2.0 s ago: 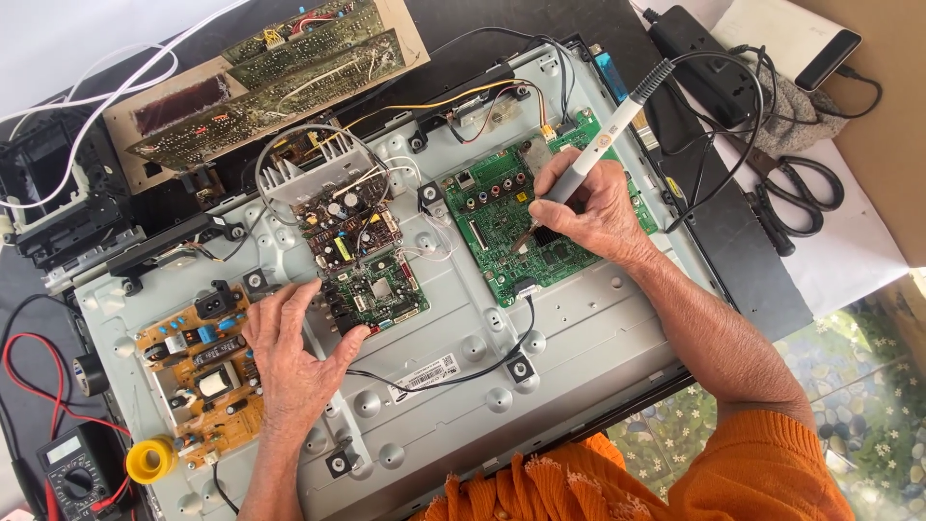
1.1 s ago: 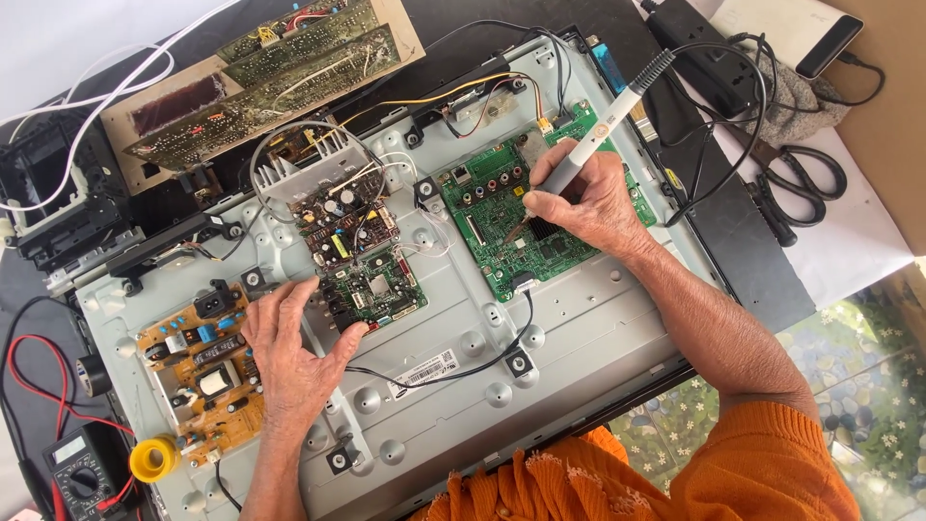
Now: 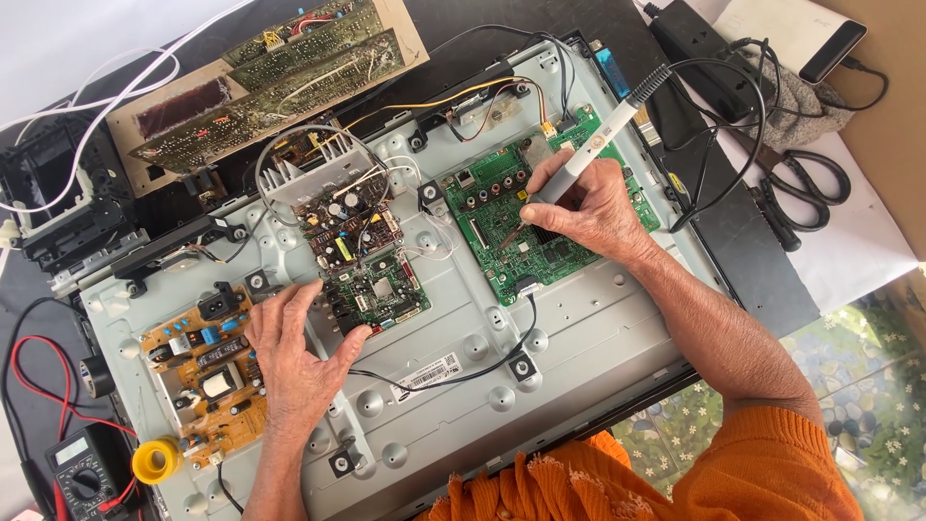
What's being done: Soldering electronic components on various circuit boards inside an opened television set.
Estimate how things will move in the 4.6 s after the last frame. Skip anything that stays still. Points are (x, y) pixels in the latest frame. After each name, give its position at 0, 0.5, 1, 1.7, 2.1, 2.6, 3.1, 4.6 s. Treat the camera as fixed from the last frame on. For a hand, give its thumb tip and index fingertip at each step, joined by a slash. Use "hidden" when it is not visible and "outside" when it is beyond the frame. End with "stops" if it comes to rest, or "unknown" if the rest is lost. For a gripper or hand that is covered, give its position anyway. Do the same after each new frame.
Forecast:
right hand: (523, 211)/(543, 204) (524, 211)/(540, 201) (523, 211)/(536, 195) (525, 206)/(537, 190) (538, 193)/(548, 186) (531, 198)/(546, 192) stops

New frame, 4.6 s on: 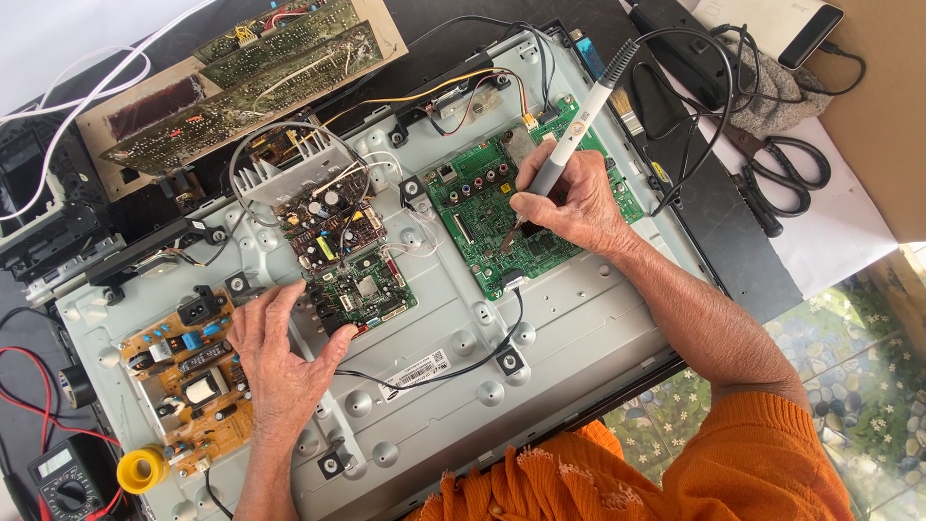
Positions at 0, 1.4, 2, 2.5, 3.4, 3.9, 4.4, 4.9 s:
grey and white soldering iron: (569, 142) (568, 144) (568, 145) (575, 140) (570, 143) (574, 142) (576, 141) (591, 131)
right hand: (512, 195)/(525, 189) (514, 198)/(526, 192) (514, 198)/(525, 192) (518, 191)/(530, 186) (518, 194)/(530, 192) (519, 192)/(531, 188) (522, 192)/(533, 186) (537, 185)/(549, 183)

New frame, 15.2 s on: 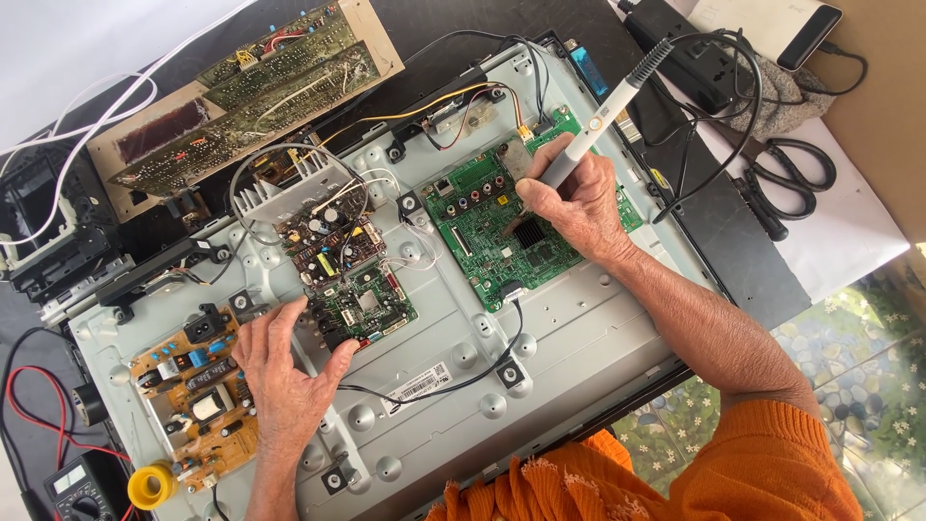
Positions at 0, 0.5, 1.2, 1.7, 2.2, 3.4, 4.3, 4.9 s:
grey and white soldering iron: (586, 139) (586, 141) (584, 141) (587, 139) (586, 141) (594, 144) (594, 157) (584, 179)
right hand: (519, 181)/(533, 182) (518, 182)/(535, 181) (517, 182)/(532, 181) (520, 181)/(536, 182) (518, 185)/(534, 181) (516, 181)/(531, 173) (521, 185)/(534, 176) (563, 163)/(560, 177)

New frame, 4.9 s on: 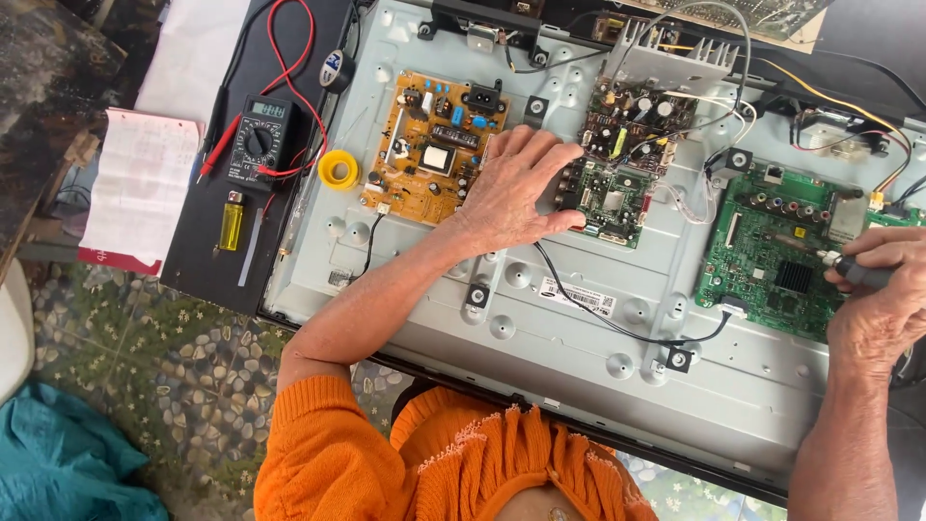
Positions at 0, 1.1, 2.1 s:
grey and white soldering iron: (904, 282) outside (925, 261)
left hand: (587, 218)/(575, 156) (585, 217)/(587, 153) (379, 144)/(337, 90)
right hand: (917, 252)/(865, 261) (850, 230)/(897, 234) (860, 230)/(878, 236)

